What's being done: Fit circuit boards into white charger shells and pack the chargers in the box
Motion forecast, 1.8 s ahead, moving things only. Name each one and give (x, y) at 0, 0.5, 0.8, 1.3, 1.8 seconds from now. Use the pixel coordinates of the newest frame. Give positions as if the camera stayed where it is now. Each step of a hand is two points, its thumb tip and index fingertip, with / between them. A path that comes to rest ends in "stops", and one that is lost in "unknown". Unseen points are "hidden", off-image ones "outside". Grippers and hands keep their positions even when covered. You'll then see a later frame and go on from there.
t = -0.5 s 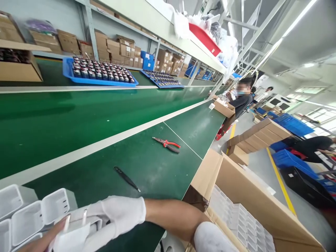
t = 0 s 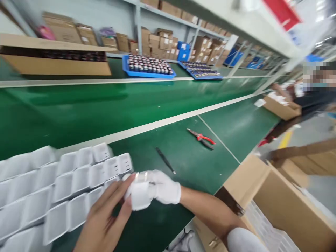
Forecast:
white charger with plug parts: (141, 193) (139, 184) (141, 186) (145, 167) (148, 166)
right hand: (139, 198)/(132, 189) (130, 194)/(129, 197) (135, 191)/(132, 197) (149, 164)/(141, 157) (148, 160)/(140, 153)

